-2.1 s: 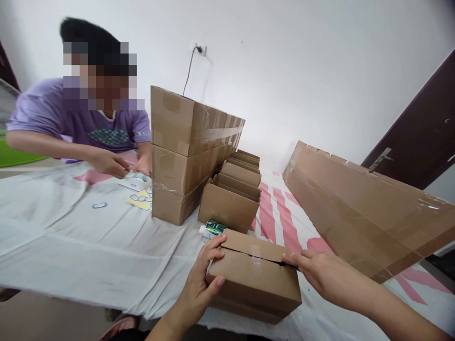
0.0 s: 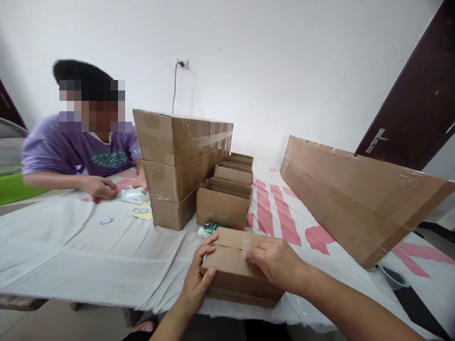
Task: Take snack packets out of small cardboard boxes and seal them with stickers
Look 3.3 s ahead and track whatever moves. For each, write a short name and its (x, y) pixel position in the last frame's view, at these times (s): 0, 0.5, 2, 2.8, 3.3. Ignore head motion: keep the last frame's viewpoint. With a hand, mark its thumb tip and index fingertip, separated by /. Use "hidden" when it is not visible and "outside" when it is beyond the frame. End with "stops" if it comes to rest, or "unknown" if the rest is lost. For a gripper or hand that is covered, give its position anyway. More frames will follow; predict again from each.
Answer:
small cardboard box containing a pink packet: (242, 266) (243, 267) (246, 266) (252, 275) (256, 278)
left hand: (212, 265)/(216, 250) (213, 264)/(216, 250) (213, 264)/(219, 255) (209, 288)/(210, 294) (224, 335)/(236, 285)
right hand: (253, 257)/(252, 262) (257, 260)/(254, 263) (309, 306)/(297, 302) (299, 330)/(299, 312) (310, 336)/(306, 313)

